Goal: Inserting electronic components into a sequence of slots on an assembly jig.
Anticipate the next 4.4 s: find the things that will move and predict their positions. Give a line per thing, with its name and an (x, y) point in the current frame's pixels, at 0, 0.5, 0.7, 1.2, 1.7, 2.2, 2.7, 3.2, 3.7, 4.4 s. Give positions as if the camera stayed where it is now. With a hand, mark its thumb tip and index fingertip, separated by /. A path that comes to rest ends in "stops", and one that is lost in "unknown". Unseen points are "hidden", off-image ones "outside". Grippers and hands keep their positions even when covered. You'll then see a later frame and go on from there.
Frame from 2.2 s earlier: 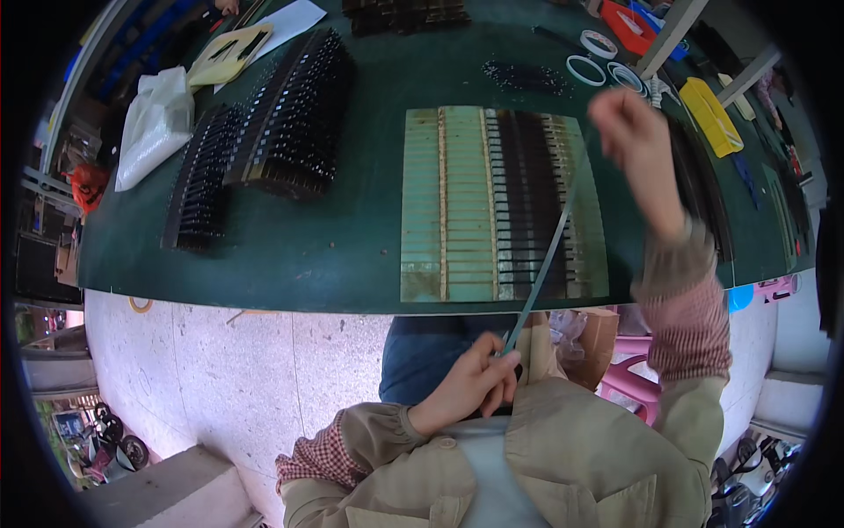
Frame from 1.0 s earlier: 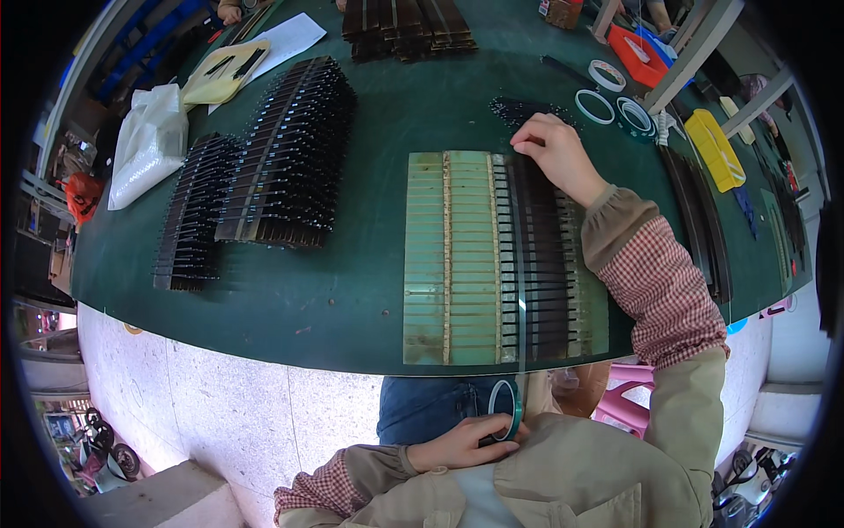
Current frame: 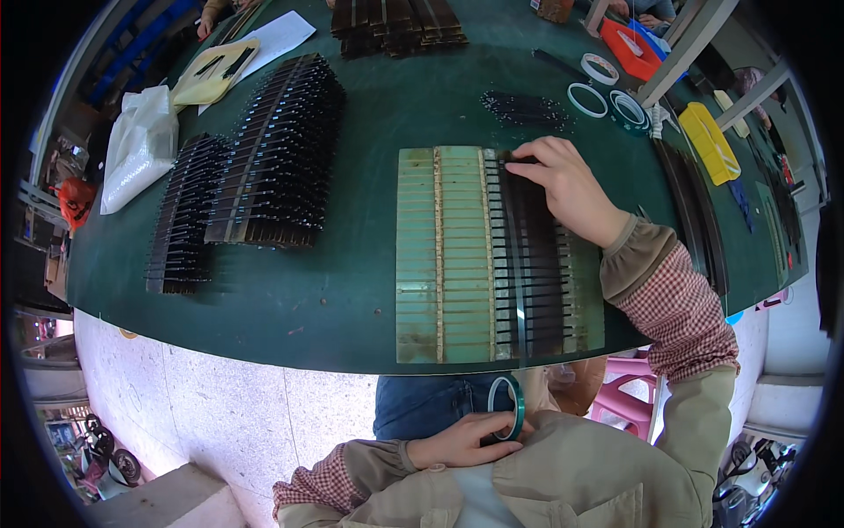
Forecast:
right hand: (540, 192)/(509, 169) (537, 211)/(505, 191) (540, 216)/(510, 193) (542, 234)/(514, 207) (542, 249)/(512, 224) (541, 269)/(509, 241) (548, 282)/(518, 253) (540, 305)/(509, 280) (543, 286)/(547, 281) (551, 260)/(554, 252)

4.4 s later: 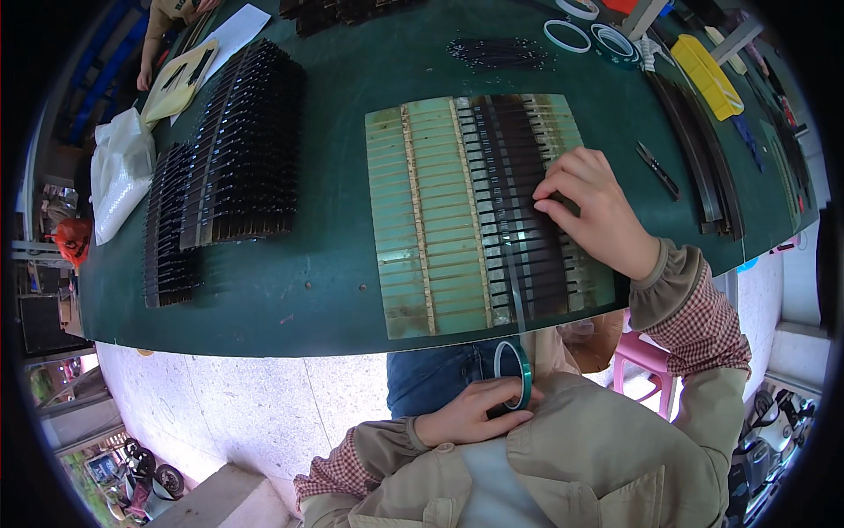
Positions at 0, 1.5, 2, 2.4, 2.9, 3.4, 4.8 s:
green tape roll: (513, 374) (515, 374) (516, 370) (516, 372) (515, 372) (515, 372) (518, 339)
small black thread snips: (658, 170) (658, 170) (658, 170) (658, 170) (658, 170) (658, 170) (650, 155)
left hand: (526, 420)/(538, 397) (532, 420)/(543, 395) (530, 419)/(542, 394) (532, 415)/(540, 395) (529, 419)/(540, 396) (529, 417)/(538, 395) (519, 341)/(521, 325)
right hand: (546, 209)/(549, 200) (548, 248)/(506, 225) (546, 268)/(514, 237) (546, 288)/(516, 250) (551, 310)/(516, 279) (561, 323)/(526, 285) (653, 161)/(655, 144)

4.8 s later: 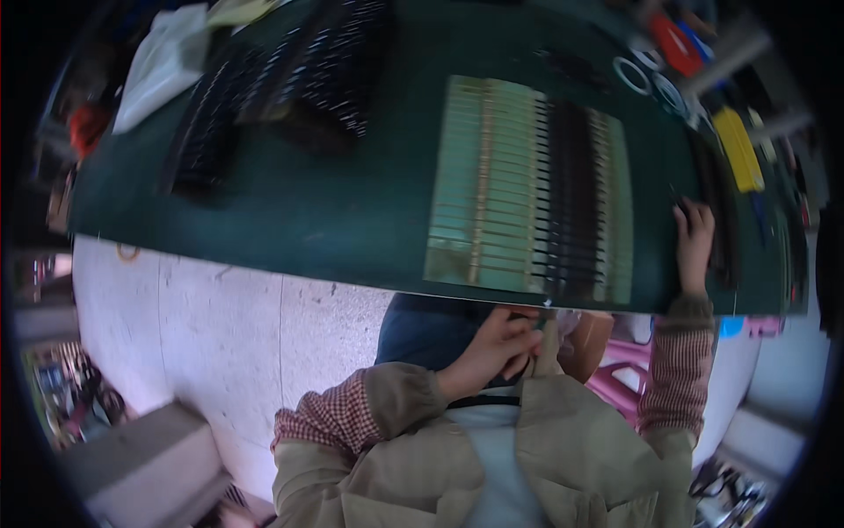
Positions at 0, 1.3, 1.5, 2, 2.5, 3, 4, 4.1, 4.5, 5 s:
green tape roll: (534, 330) (538, 365) (548, 353) (560, 342) (554, 370) stops
small black thread snips: (681, 205) (592, 302) (680, 266) (685, 273) stops
left hand: (536, 332)/(538, 319) (535, 342)/(534, 345) (544, 350)/(540, 350) (555, 352)/(552, 348) (553, 407)/(562, 392) (547, 409)/(563, 391) stops
right hand: (680, 211)/(686, 197) (595, 321)/(595, 294) (673, 276)/(684, 257) (599, 311)/(597, 303) (610, 106)/(610, 107) (584, 117)/(585, 114) (612, 155)/(592, 129) (609, 162)/(587, 135) (617, 174)/(593, 139) (615, 187)/(590, 153)

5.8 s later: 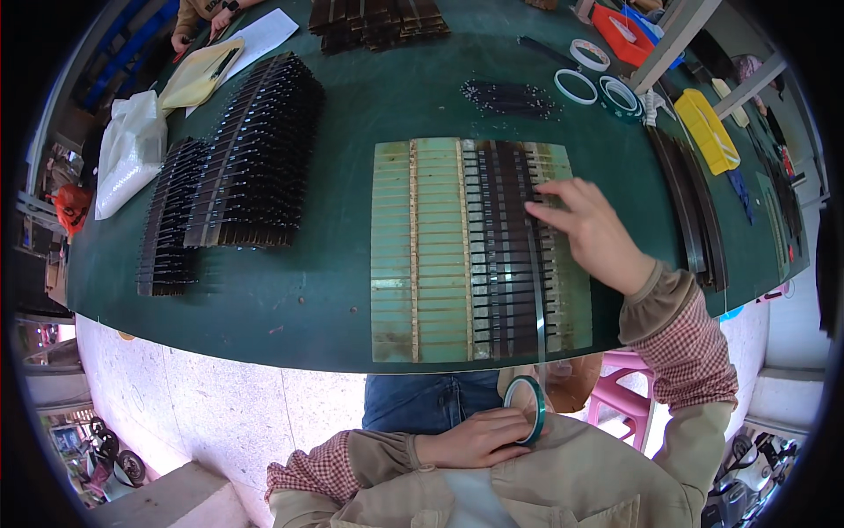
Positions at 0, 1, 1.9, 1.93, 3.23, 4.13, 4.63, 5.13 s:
green tape roll: (525, 409) (520, 412) (518, 415) (518, 413) (517, 409) (513, 407) (517, 387) (521, 396)
small black thread snips: (647, 287) (647, 287) (647, 287) (647, 287) (647, 287) (647, 287) (640, 281) (574, 340)
left hand: (524, 453)/(541, 429) (523, 458)/(540, 434) (519, 458)/(538, 434) (518, 459)/(537, 436) (517, 454)/(537, 429) (520, 449)/(534, 428) (517, 383)/(520, 404) (520, 381)/(529, 371)
right hand: (566, 230)/(533, 199) (561, 272)/(532, 238) (567, 298)/(544, 260) (570, 297)/(548, 258) (552, 361)/(528, 322) (543, 379)/(526, 352) (647, 286)/(650, 263) (588, 343)/(587, 318)

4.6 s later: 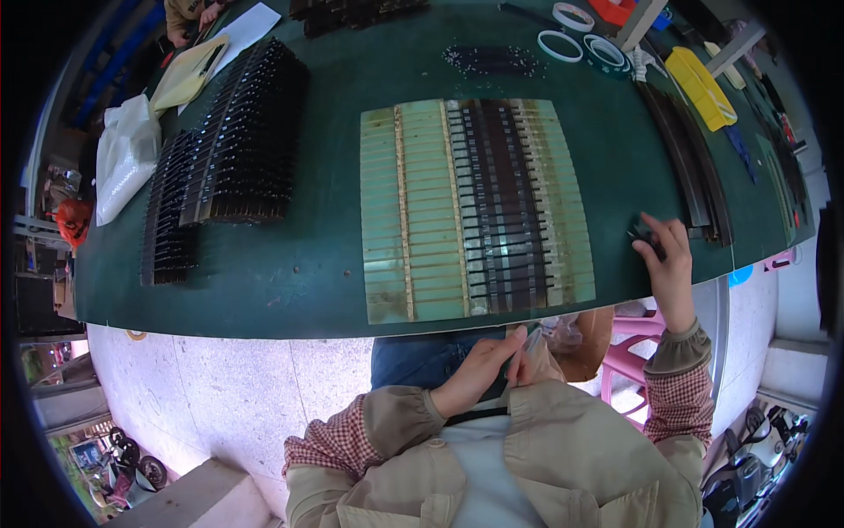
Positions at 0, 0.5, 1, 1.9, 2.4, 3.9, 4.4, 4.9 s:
green tape roll: (525, 348) (530, 357) (533, 363) (341, 352) stops
brown strip with taped row of black components: (501, 203) (501, 203) (501, 203) (501, 203) (508, 200) (245, 131) stops
small black thread snips: (644, 234) (579, 292) (550, 315) hidden hidden hidden hidden hidden
left hand: (523, 343)/(528, 366) (525, 339)/(535, 330) (532, 342)/(535, 342) (332, 322)/(338, 326) (483, 376)/(496, 344) (203, 238)/(226, 244) (193, 223)/(219, 231) (220, 248)/(240, 250)
right hand: (651, 239)/(652, 216) (593, 296)/(590, 269) (572, 327)/(543, 303) (607, 187)/(591, 156) (511, 110)/(480, 84) outside/(283, 5) (277, 30)/(268, 34) outside

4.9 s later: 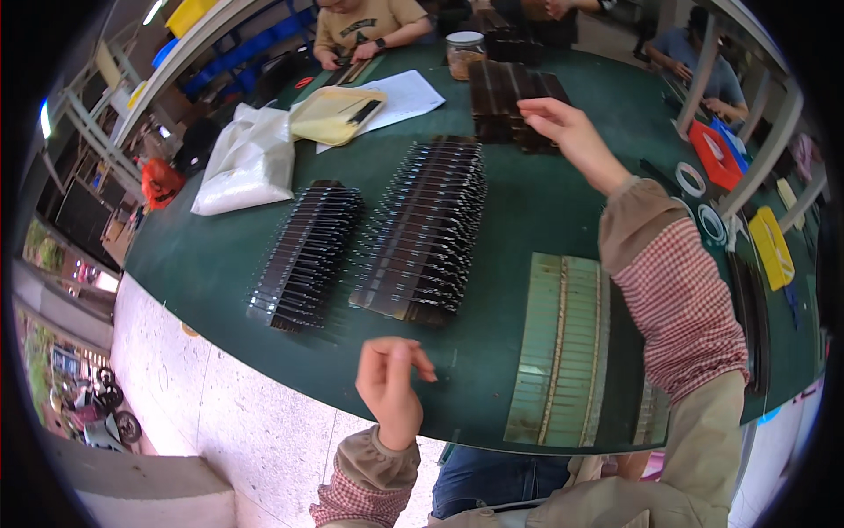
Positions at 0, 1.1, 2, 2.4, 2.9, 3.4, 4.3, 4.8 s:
plain brown strip with grey center line: hidden (779, 316) (617, 356) stops
left hand: (389, 339)/(406, 345) (462, 367)/(464, 369) (596, 387)/(612, 354) (592, 385)/(610, 349) (593, 377)/(608, 354) stops
right hand: (532, 118)/(518, 103) (777, 301)/(796, 293) (628, 328)/(632, 301) (699, 360)/(701, 342) (707, 331)/(710, 308) (633, 332)/(631, 299) (633, 335)/(632, 298) (637, 251)/(636, 230)

